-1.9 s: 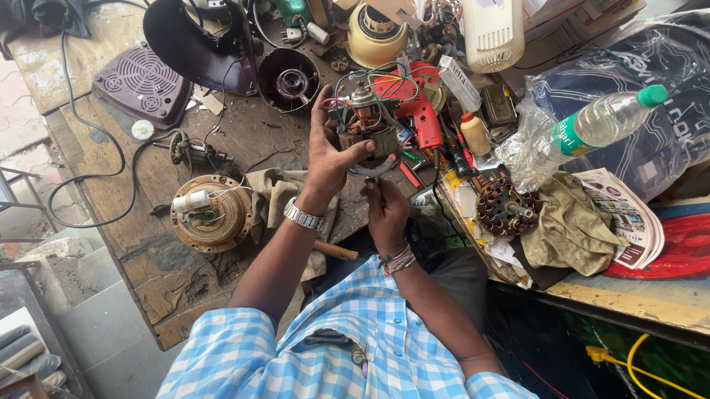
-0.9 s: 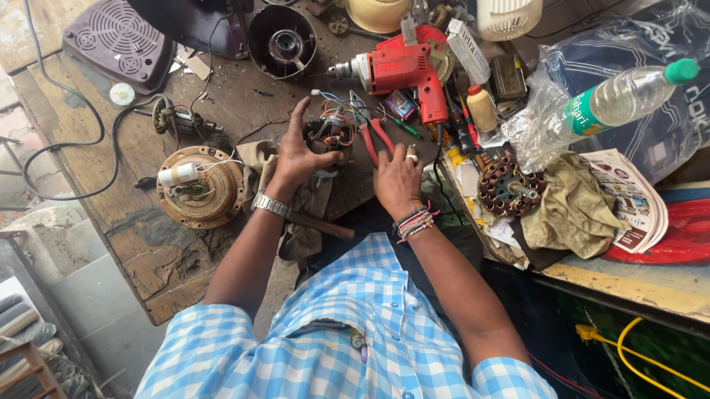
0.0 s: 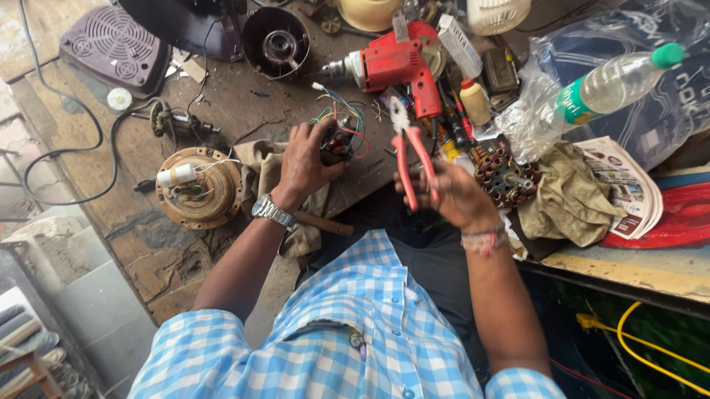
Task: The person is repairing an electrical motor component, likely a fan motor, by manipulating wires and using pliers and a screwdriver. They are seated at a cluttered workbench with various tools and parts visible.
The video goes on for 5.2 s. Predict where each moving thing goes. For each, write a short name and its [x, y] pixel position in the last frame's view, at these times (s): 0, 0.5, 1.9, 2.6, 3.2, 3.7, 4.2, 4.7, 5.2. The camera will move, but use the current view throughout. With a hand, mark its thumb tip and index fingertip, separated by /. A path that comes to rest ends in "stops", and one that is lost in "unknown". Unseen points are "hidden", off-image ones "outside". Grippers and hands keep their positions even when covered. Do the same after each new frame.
small electric motor with colored wires: [335, 142] [336, 126] [343, 124] [342, 125] [344, 125] [342, 123] [335, 114] [322, 111] [326, 109]
red-handled pliers: [407, 146] [411, 140] [402, 142] [394, 139] [388, 137] [386, 140] [377, 136] [396, 149] [361, 164]
left hand: [344, 166]/[334, 118] [337, 152]/[343, 101] [335, 156]/[353, 96] [338, 154]/[349, 96] [339, 155]/[349, 95] [339, 151]/[347, 93] [325, 142]/[333, 85] [315, 142]/[320, 80] [339, 137]/[330, 84]
right hand: [433, 182]/[407, 161] [379, 176]/[377, 162] [395, 185]/[384, 161] [389, 181]/[390, 173] [377, 172]/[380, 153] [388, 173]/[385, 153] [383, 161]/[379, 140] [383, 177]/[392, 154] [360, 172]/[366, 156]

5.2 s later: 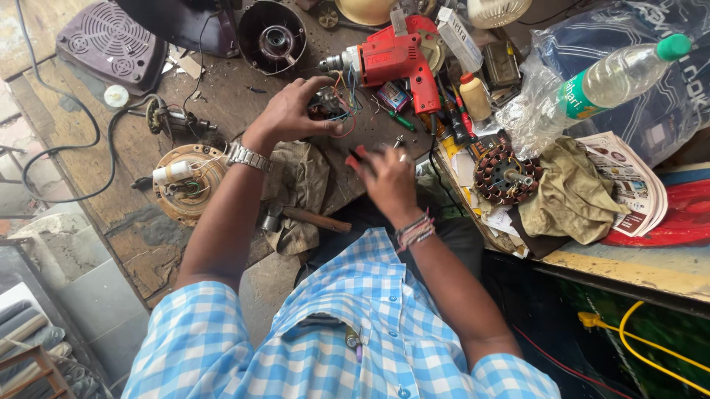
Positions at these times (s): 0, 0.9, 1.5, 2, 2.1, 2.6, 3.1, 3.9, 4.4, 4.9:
black-handled screwdriver: [450, 111] [450, 111] [450, 111] [450, 111] [450, 111] [469, 105] [428, 111] [418, 81] stops
left hand: [338, 134]/[329, 80] [337, 109]/[332, 84] [339, 114]/[336, 100] [339, 111]/[339, 96] [341, 111]/[338, 98] [345, 112]/[341, 101] [341, 116]/[338, 102] [345, 117]/[341, 105] stops
right hand: [359, 168]/[366, 152] [359, 151]/[370, 141] [390, 159]/[389, 147] [445, 142]/[456, 122] [451, 141]/[461, 119] [479, 119]/[499, 101] [429, 102]/[447, 68] [425, 83]/[479, 43] [422, 83]/[466, 42] [441, 69]/[445, 63]

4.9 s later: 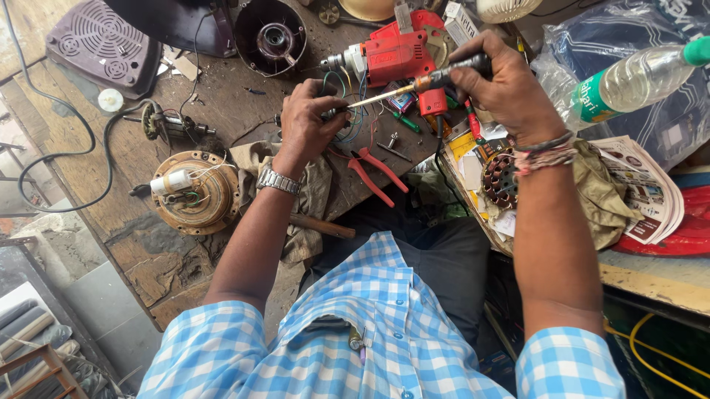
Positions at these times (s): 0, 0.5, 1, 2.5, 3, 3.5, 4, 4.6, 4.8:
small electric motor with colored wires: [326, 111] [327, 111] [325, 109] [330, 106] [324, 115] [329, 115] [336, 118] [348, 120] [352, 121]
red-handled pliers: [369, 168] [369, 168] [369, 168] [369, 168] [369, 168] [387, 183] [374, 146] [378, 147] [390, 153]
black-handled screwdriver: [422, 84] [421, 83] [422, 80] [472, 131] [456, 134] stops
left hand: [347, 117]/[345, 105] [347, 116]/[346, 104] [347, 114]/[346, 102] [345, 114]/[343, 101] [331, 129]/[325, 82] [341, 126]/[327, 103] [346, 128]/[325, 113] [358, 133]/[340, 120] [360, 134]/[343, 120]
right hand: [448, 70]/[452, 62] [451, 75]/[451, 63] [450, 58]/[455, 53] [476, 147]/[490, 136] [376, 185]/[383, 161] [384, 200]/[392, 192] [384, 177]/[377, 144] [385, 176]/[382, 148] [393, 182]/[390, 155]

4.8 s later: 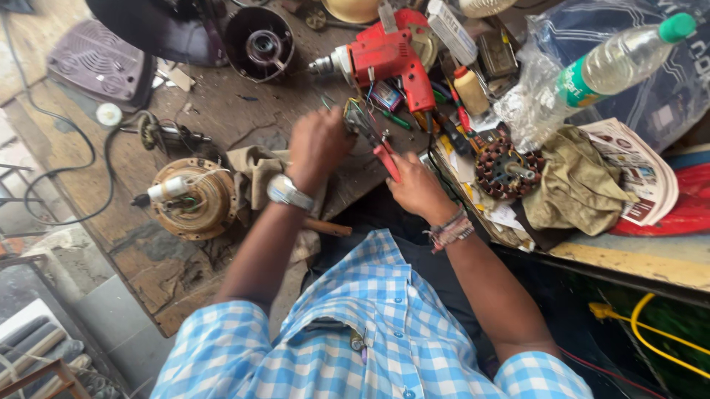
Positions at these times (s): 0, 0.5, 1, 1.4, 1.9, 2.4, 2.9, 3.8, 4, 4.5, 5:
small electric motor with colored wires: [345, 122] [342, 123] [339, 121] [323, 135] [299, 101] [353, 112] [368, 115] stops
red-handled pliers: [383, 151] [375, 145] [373, 144] [366, 143] [380, 186] [352, 181] stops
left hand: [354, 135]/[336, 122] [353, 131]/[332, 120] [350, 131]/[329, 120] [336, 168]/[299, 82] [314, 120]/[264, 79] [357, 131]/[315, 72] [378, 140]/[337, 70] [377, 142]/[339, 65] [377, 142]/[339, 67] [380, 136]/[328, 67] [378, 140]/[334, 71]
right hand: [389, 180]/[385, 154] [390, 175]/[382, 152] [390, 168]/[378, 151] [386, 168]/[370, 146] [382, 207]/[386, 188] [363, 157]/[367, 135] [386, 155]/[383, 145] [392, 162]/[383, 152] [394, 161]/[383, 157] [379, 162]/[384, 142] [389, 161]/[381, 150]

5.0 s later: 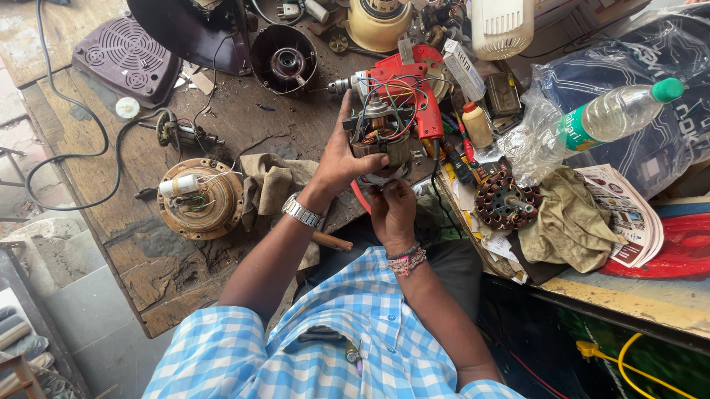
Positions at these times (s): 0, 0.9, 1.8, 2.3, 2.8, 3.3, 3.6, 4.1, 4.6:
small electric motor with colored wires: [379, 139] [379, 141] [379, 142] [379, 142] [378, 140] [373, 141] [374, 141] [371, 143] [344, 137]
left hand: [385, 161]/[348, 92] [383, 166]/[347, 89] [384, 166]/[344, 91] [384, 162]/[343, 90] [380, 162]/[340, 90] [380, 163]/[343, 92] [379, 164]/[343, 96] [377, 165]/[343, 98] [354, 160]/[306, 101]
right hand: [392, 183]/[385, 172] [383, 188]/[386, 173] [397, 185]/[388, 170] [391, 185]/[388, 175] [387, 187]/[387, 178] [389, 185]/[385, 175] [387, 187]/[382, 171] [393, 186]/[380, 173] [350, 213]/[370, 176]

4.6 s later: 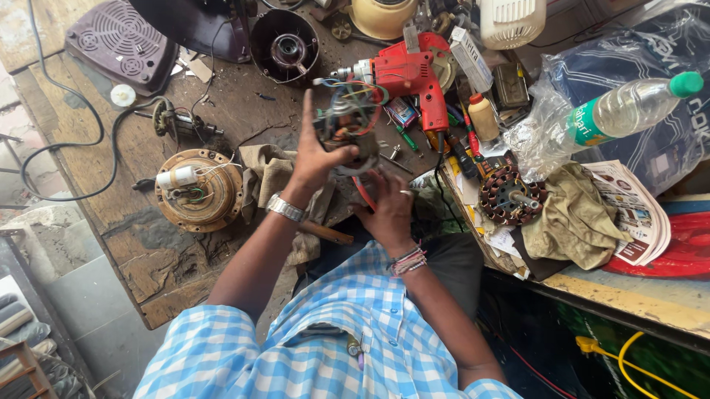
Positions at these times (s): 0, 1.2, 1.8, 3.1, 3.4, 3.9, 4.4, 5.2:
small electric motor with colored wires: [346, 129] [344, 125] [342, 118] [346, 108] [342, 105] [343, 118] [340, 128] [348, 112]
red-handled pliers: [363, 191] [395, 140] stops
left hand: [356, 152]/[308, 90] [353, 136]/[315, 94] [354, 129]/[313, 90] [361, 115]/[310, 72] [359, 112]/[311, 68] [355, 129]/[306, 94] [351, 148]/[313, 97] [346, 136]/[337, 73]
right hand: [352, 205]/[372, 169] [366, 173]/[372, 168] [364, 165]/[370, 163] [393, 165]/[394, 154] [374, 133]/[386, 112] [354, 162]/[380, 123] [356, 147]/[351, 142] [366, 132]/[360, 136]

